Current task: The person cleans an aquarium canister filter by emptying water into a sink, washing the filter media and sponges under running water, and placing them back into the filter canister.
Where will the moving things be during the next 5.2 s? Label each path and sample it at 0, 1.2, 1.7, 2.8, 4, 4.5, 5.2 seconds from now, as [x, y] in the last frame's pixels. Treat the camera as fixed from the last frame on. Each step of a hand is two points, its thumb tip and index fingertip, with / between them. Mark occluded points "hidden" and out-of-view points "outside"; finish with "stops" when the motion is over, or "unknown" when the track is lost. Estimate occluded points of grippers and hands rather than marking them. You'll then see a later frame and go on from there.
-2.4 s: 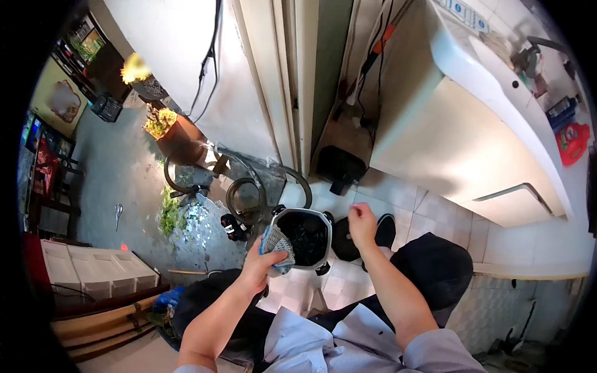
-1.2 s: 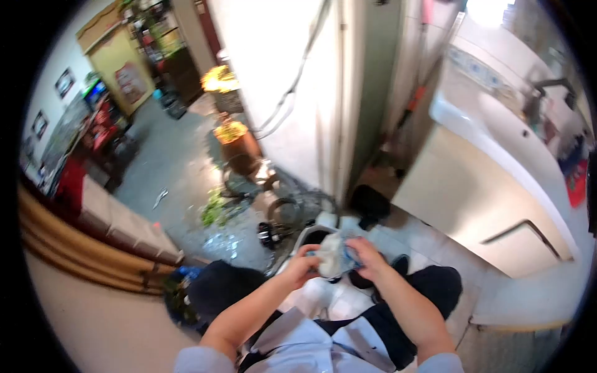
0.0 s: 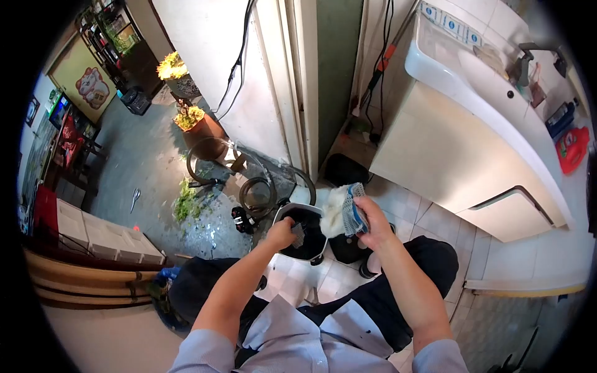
grey and blue mesh filter pad: [352, 210] [303, 236] [306, 229] [242, 215] [224, 199] [257, 232] [294, 231]
white filter floss: [332, 215] [282, 236] [273, 236] [234, 251] [223, 232] [234, 258] [236, 234]
left hand: [294, 235]/[290, 222] [288, 229]/[293, 223] [276, 225]/[284, 220] [242, 225]/[246, 223] [227, 203]/[235, 203] [255, 244]/[265, 239] [245, 226]/[246, 225]
right hand: [357, 198]/[348, 197] [309, 225]/[301, 225] [326, 210]/[312, 224] [264, 211]/[262, 205] [309, 225]/[310, 217] [282, 225]/[280, 227] [305, 225]/[308, 224]

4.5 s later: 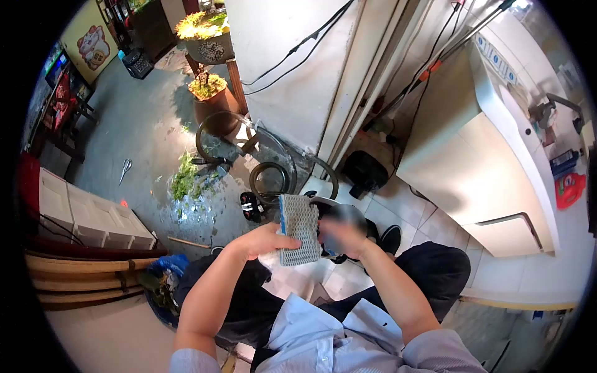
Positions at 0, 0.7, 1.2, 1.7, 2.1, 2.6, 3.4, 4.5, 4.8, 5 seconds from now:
grey and blue mesh filter pad: [299, 229] [314, 226] [315, 227] [327, 217] [314, 219] [320, 225] [316, 227] [312, 233] [311, 233] [308, 229]
white filter floss: [270, 258] [272, 230] [277, 229] stops
left hand: [299, 244]/[304, 238] [287, 222]/[282, 220] [291, 224]/[285, 225] stops
right hand: [322, 223]/[316, 224] [327, 221]/[328, 219] [325, 230]/[332, 229] [335, 217]/[338, 207] [329, 224]/[325, 219] [332, 227]/[339, 225] [326, 234]/[333, 230] [328, 241]/[327, 231] [326, 239]/[327, 233] [311, 239]/[306, 231]

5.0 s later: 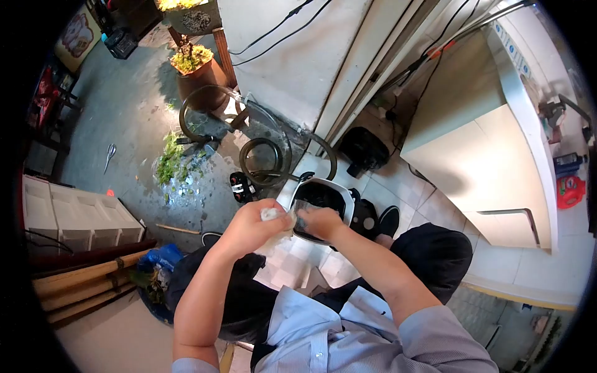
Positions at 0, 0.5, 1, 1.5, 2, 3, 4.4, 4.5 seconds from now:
grey and blue mesh filter pad: [305, 214] [316, 213] [314, 218] [310, 215] [322, 216] [313, 217] [322, 204] [317, 204]
left hand: [288, 220]/[284, 220] [290, 218]/[286, 219] [292, 222]/[287, 222] [291, 220]/[285, 221] [293, 210]/[291, 212] [283, 204]/[286, 205] [289, 203]/[290, 203] [291, 204]/[291, 205]
right hand: [309, 225]/[302, 215] [305, 226]/[303, 213] [331, 220]/[310, 214] [320, 226]/[303, 219] [308, 222]/[306, 201] [319, 209]/[323, 196] [305, 217]/[309, 196] [303, 220]/[307, 199]

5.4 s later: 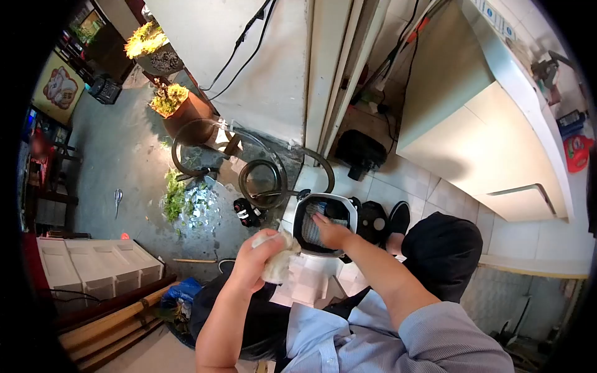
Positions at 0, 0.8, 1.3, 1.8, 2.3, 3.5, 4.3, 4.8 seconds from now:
grey and blue mesh filter pad: [317, 225] [321, 213] [321, 213] [321, 213] hidden hidden hidden hidden
white filter floss: [278, 256] [325, 249] [325, 230] [331, 231] [330, 229] [325, 227] [330, 226] [336, 226]
left hand: [280, 238]/[283, 237] [315, 252]/[315, 240] [317, 226]/[312, 215] [320, 233]/[318, 224] [321, 223]/[321, 213] [322, 242]/[328, 220] [322, 233]/[327, 217] [322, 231]/[326, 218]
right hand: [322, 233]/[313, 216] [329, 245]/[322, 232] [335, 237]/[343, 221] [345, 232]/[347, 228] [345, 232]/[345, 224] [334, 233]/[334, 229] [336, 238]/[338, 232] [331, 251]/[330, 249]

